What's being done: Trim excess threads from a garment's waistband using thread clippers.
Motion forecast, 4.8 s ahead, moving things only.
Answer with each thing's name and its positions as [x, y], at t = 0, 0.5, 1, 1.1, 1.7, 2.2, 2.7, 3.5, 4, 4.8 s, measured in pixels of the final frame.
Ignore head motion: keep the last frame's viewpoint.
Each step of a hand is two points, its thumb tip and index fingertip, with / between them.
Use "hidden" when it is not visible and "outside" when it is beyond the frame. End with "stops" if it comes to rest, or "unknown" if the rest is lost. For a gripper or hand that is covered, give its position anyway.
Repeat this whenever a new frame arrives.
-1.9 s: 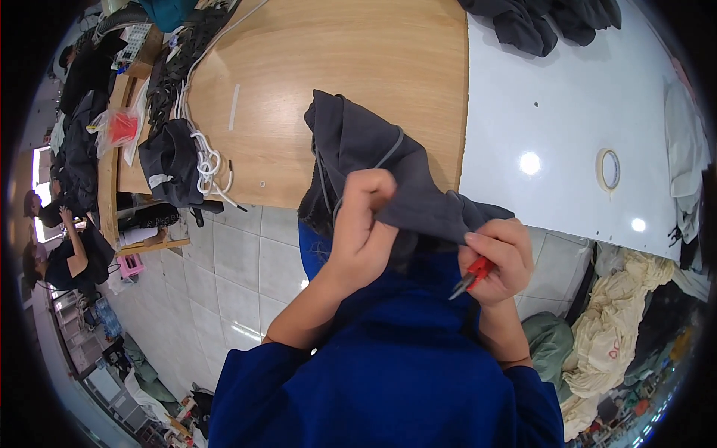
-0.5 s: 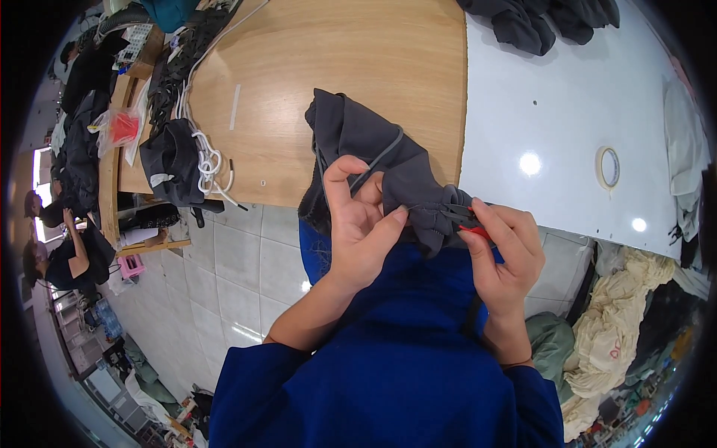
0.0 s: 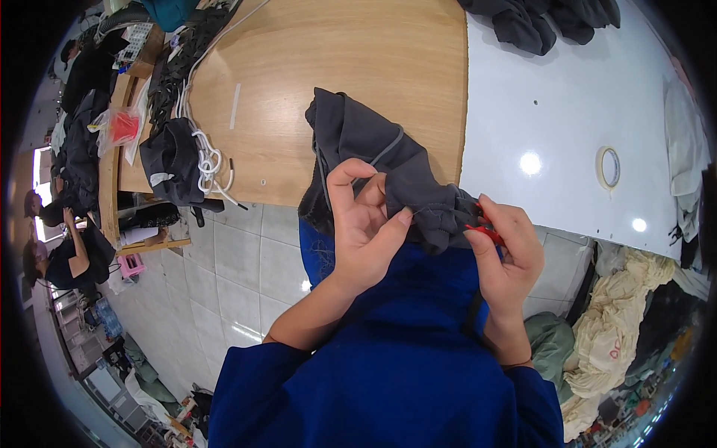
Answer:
red thread clippers: [482, 230] [480, 224] [474, 222] [473, 220] [483, 228] [492, 282] [465, 227] [469, 231] [468, 227] [484, 231]
left hand: [407, 218]/[367, 166] [413, 219]/[378, 169] [414, 215]/[380, 168] [415, 216]/[380, 169] [412, 216]/[377, 169] [409, 217]/[400, 181] [407, 217]/[408, 200] [408, 216]/[399, 189] [411, 215]/[394, 179] [407, 213]/[391, 176]
right hand: [463, 235]/[480, 200] [463, 228]/[479, 198] [463, 229]/[479, 201] [462, 228]/[479, 201] [468, 233]/[486, 207] [439, 276]/[461, 256] [453, 236]/[469, 202] [458, 238]/[474, 209] [457, 233]/[474, 208] [454, 239]/[477, 206]

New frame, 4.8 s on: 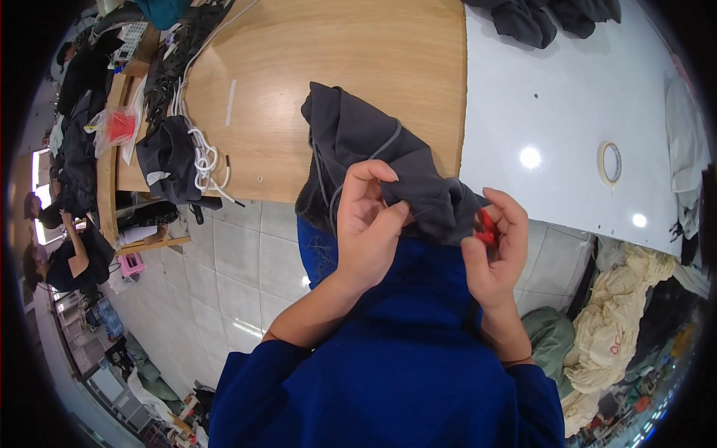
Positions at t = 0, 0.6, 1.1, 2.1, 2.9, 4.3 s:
dark gray drawstring shorts: [383, 156] [384, 157] [386, 159] [388, 153] [379, 164] [408, 157]
red thread clippers: [485, 227] [468, 240] [469, 240] [472, 239] [493, 185] [546, 175]
left hand: [407, 208]/[390, 171] [416, 198]/[389, 175] [419, 201]/[388, 176] [436, 217]/[398, 159] [440, 209]/[435, 200] [319, 191]/[313, 186]

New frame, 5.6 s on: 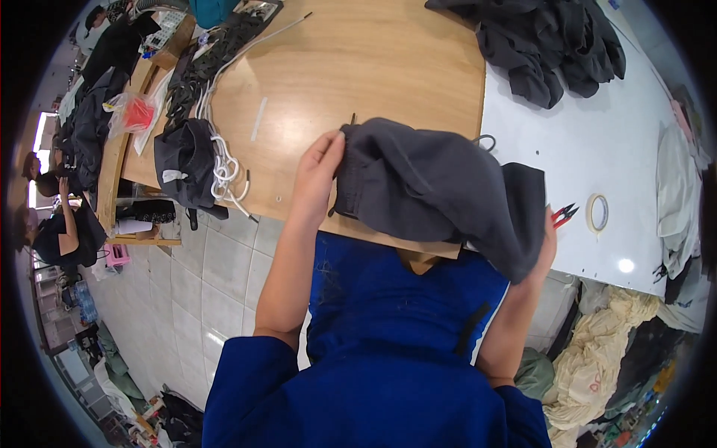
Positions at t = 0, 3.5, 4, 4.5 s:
dark gray drawstring shorts: [437, 188] [373, 153] [372, 156] [357, 160]
red thread clippers: [561, 217] [510, 190] stops
left hand: [338, 135]/[351, 132] [363, 165]/[378, 165] [354, 157]/[369, 160] [341, 159]/[357, 162]

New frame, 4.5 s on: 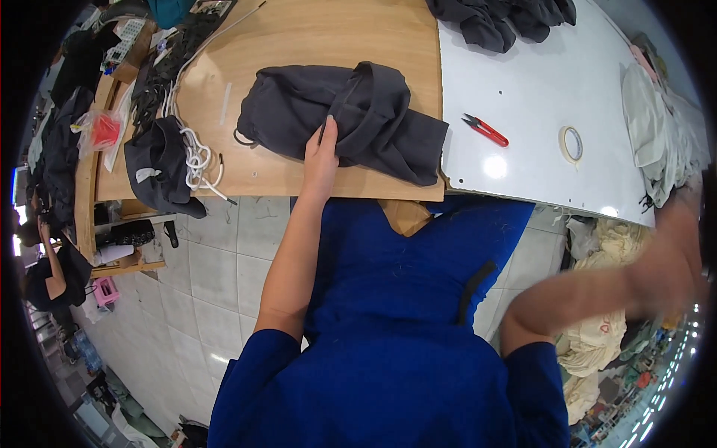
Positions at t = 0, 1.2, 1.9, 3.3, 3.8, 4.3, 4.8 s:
dark gray drawstring shorts: [345, 118] [353, 106] [372, 108] [364, 114] [338, 104] [326, 80] [307, 19]
red thread clippers: [486, 131] [486, 131] [486, 131] [558, 162] [433, 178] [531, 155] [492, 177]
left hand: [328, 116]/[345, 122] [390, 147]/[388, 131] [366, 134]/[370, 120] [330, 97]/[293, 62] [276, 72]/[280, 69] [225, 82]/[184, 92] [321, 46]/[308, 21]

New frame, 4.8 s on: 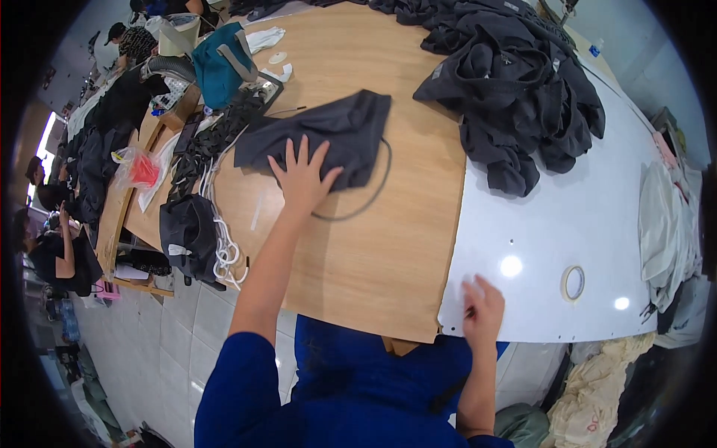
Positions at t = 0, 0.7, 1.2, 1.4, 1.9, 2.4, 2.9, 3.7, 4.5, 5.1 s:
dark gray drawstring shorts: [325, 137] [298, 126] stops
red thread clippers: [469, 312] [576, 241] [502, 174] [487, 240] [472, 289] [488, 333] [455, 267] [474, 321] [456, 285] [443, 370]
dark gray shorts with white tag: [493, 76] [493, 76] [493, 76] [473, 119] [463, 151] [462, 161] [432, 91] [371, 223] [377, 219] [382, 228]
pile of dark gray shorts: [521, 106] [521, 106] [515, 109] [496, 153] [484, 195] [488, 225] [512, 186] [516, 175] stops
left hand: [334, 171]/[325, 144] [386, 218]/[384, 193] [385, 203]/[384, 181] [382, 310]/[394, 296] [303, 362]/[296, 342] [336, 344]/[342, 335] [373, 91]/[383, 79] [341, 254]/[365, 266] [397, 250]/[410, 262] [398, 262]/[414, 264]
right hand: [473, 302]/[467, 285] [566, 219]/[561, 215] [496, 170]/[500, 156] [476, 227]/[482, 215] [463, 270]/[473, 257] [474, 319]/[473, 304] [453, 266]/[448, 245] [465, 311]/[462, 292] [444, 272]/[444, 259] [429, 347]/[431, 343]

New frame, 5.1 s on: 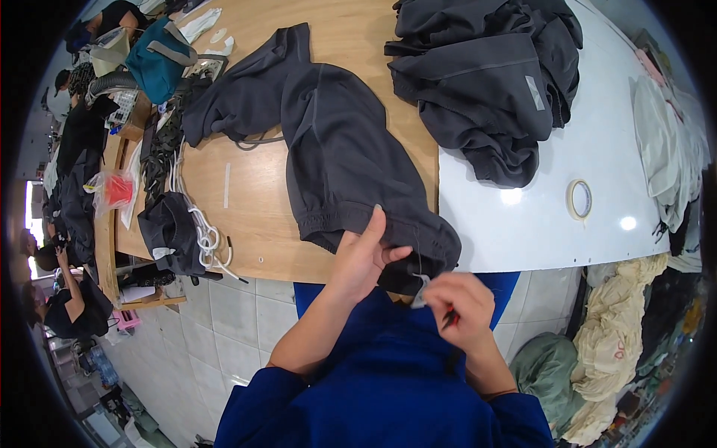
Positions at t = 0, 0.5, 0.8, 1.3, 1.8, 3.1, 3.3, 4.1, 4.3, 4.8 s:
red thread clippers: [450, 319] [463, 277] [467, 292] [461, 313] [428, 345] [440, 268] stops
left hand: [375, 205]/[394, 203] [384, 239]/[405, 229] [386, 253]/[398, 233] [386, 251]/[396, 231] [391, 244]/[397, 226] [398, 248]/[399, 234] [397, 247]/[398, 229] [393, 246]/[392, 227] [393, 247]/[392, 228] [399, 252]/[396, 236]
right hand: [431, 294]/[431, 289] [427, 267]/[440, 237] [440, 262]/[446, 257] [418, 301]/[433, 277] [398, 320]/[406, 313] [442, 271]/[448, 248] [441, 270]/[449, 249] [440, 268]/[447, 249] stops

